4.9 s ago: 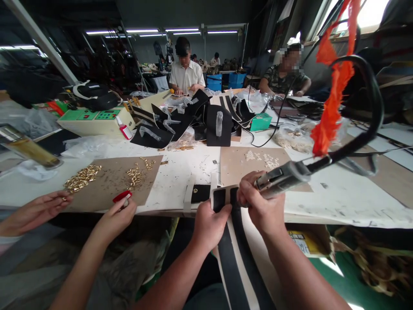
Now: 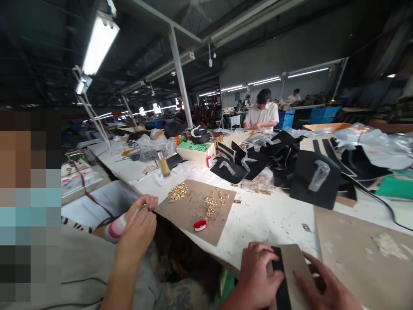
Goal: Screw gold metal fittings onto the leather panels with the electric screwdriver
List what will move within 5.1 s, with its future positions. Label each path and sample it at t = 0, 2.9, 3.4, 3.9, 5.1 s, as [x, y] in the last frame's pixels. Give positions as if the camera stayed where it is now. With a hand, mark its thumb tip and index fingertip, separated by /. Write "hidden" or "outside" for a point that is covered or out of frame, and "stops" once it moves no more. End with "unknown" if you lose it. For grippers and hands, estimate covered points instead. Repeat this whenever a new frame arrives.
black and beige striped leather panel: [290, 280] [272, 267] [282, 267] [285, 296] outside
left hand: [276, 274]/[276, 260] [285, 285]/[276, 265] [280, 281]/[273, 261] [272, 267]/[274, 256] [274, 261]/[273, 247]

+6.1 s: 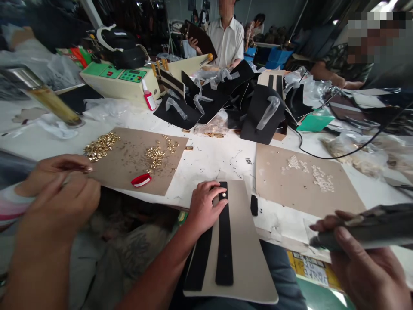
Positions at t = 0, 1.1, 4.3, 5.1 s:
grey electric screwdriver: [368, 231] [257, 167] [389, 272] [389, 272]
black and beige striped leather panel: [227, 243] [225, 242] [241, 191] [259, 258]
left hand: [223, 200]/[227, 192] [225, 200]/[226, 192] [211, 210]/[214, 194] [145, 194]/[150, 188]
right hand: [328, 222]/[328, 211] [216, 175]/[224, 180] [271, 201]/[260, 202] [227, 180]/[227, 173]

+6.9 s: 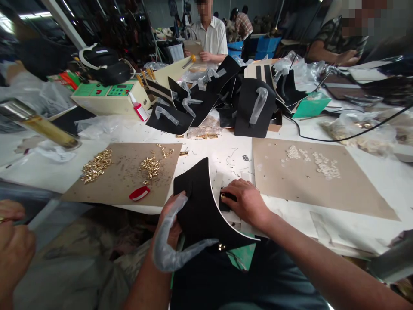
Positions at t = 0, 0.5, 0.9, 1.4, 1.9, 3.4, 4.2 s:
black and beige striped leather panel: [203, 211] [203, 210] [211, 207] [242, 239] outside [226, 242] [230, 215]
small round screw with washer: hidden hidden hidden hidden outside [227, 266] hidden
left hand: [188, 204]/[187, 192] [192, 195]/[191, 198] [196, 199]/[198, 188] [243, 261]/[237, 233] [237, 254]/[216, 226] [217, 197]/[209, 181] [223, 194]/[222, 190]
right hand: [223, 198]/[222, 196] [224, 196]/[224, 199] [229, 197]/[226, 201] outside/[250, 242] [267, 272]/[252, 265] [230, 197]/[236, 201] [280, 172]/[278, 170]

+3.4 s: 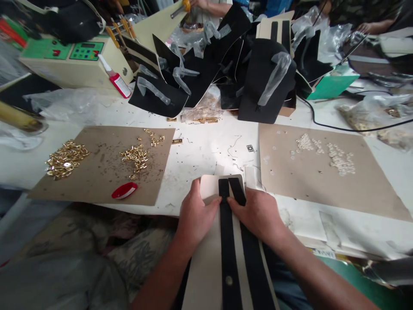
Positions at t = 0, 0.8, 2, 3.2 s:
black and beige striped leather panel: [227, 250] [232, 219] [234, 227] [230, 261]
left hand: [217, 196]/[207, 178] [224, 194]/[223, 188] [222, 196]/[223, 190] [225, 202]/[224, 194]
right hand: [232, 197]/[239, 200] [294, 169]/[290, 166] [306, 150]/[306, 151] [228, 198]/[225, 202]

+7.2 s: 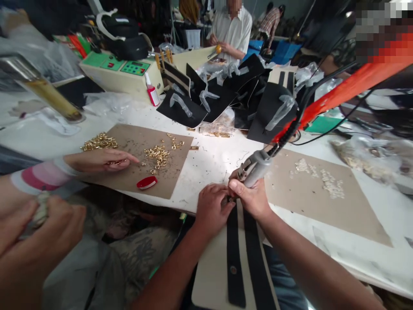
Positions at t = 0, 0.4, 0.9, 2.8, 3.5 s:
grey electric screwdriver: hidden [322, 223] [398, 295] hidden hidden
black and beige striped leather panel: [234, 258] [237, 244] [240, 253] hidden hidden
black leather panel with plastic-wrapped handle: [274, 114] [274, 114] [274, 114] [272, 111] [229, 227]
left hand: [234, 201]/[234, 195] [233, 202]/[236, 197] [237, 199]/[234, 194] [224, 185]/[223, 196] [223, 218]/[224, 210]

